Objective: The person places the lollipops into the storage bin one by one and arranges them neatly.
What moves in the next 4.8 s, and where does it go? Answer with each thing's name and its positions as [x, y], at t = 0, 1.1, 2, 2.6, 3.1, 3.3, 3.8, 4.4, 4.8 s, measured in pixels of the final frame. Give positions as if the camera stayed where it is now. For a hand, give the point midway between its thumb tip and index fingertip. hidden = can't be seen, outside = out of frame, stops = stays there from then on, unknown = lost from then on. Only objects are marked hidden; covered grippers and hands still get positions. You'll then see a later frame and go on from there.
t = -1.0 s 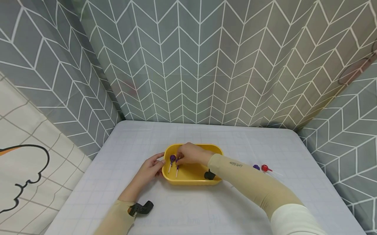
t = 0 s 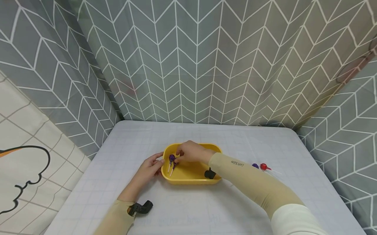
right hand: [175, 160] [183, 149] [207, 142] [231, 147] [243, 154] [247, 156] [254, 161] [255, 165] [255, 167]

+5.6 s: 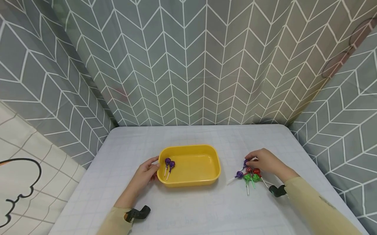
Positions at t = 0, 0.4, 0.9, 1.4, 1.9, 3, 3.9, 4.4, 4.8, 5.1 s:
purple lollipop: [246, 164] [241, 161] [241, 160] [240, 160] [239, 159] [234, 149] [216, 147] [211, 148] [204, 150] [199, 152]
right hand: [246, 163] [240, 161] [240, 161] [239, 160] [238, 159] [232, 149] [215, 145] [209, 147] [202, 150] [197, 152]

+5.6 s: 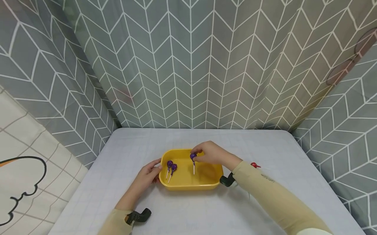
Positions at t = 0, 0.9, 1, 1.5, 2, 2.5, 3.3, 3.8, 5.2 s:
purple lollipop: [193, 158] [183, 157] [183, 157] [181, 156] [180, 159] [180, 161] [179, 164] [178, 164] [181, 165]
right hand: [190, 158] [180, 157] [180, 157] [179, 157] [177, 160] [178, 162] stops

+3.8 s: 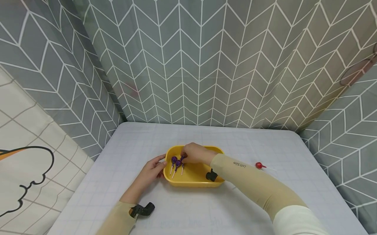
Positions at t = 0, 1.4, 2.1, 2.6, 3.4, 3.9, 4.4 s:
right hand: [180, 161] [182, 160] [181, 161] [182, 159] [187, 153] [193, 148] [203, 144]

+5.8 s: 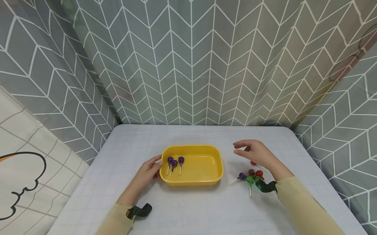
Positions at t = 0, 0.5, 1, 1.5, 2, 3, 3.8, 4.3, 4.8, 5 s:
purple lollipop: [241, 177] [241, 177] [241, 177] [241, 177] [241, 177] [239, 178] [240, 173] [237, 162] [234, 158] [232, 156]
right hand: [233, 150] [240, 157] [244, 166] [242, 173] [241, 177] [237, 178] [239, 172] [235, 161] [233, 156] [231, 155]

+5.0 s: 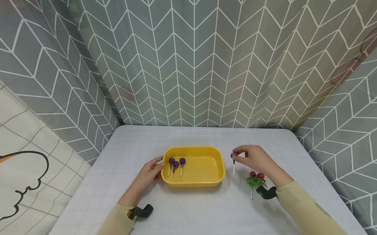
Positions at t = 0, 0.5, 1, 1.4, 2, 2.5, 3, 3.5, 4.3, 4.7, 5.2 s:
purple lollipop: [234, 158] [228, 155] [220, 153] [214, 152] [205, 151] [199, 152] [192, 153] [188, 156] [186, 161] [185, 163] [185, 165]
right hand: [232, 157] [227, 154] [218, 152] [212, 152] [203, 151] [196, 152] [189, 154] [186, 156] [184, 159] [184, 162] [184, 165]

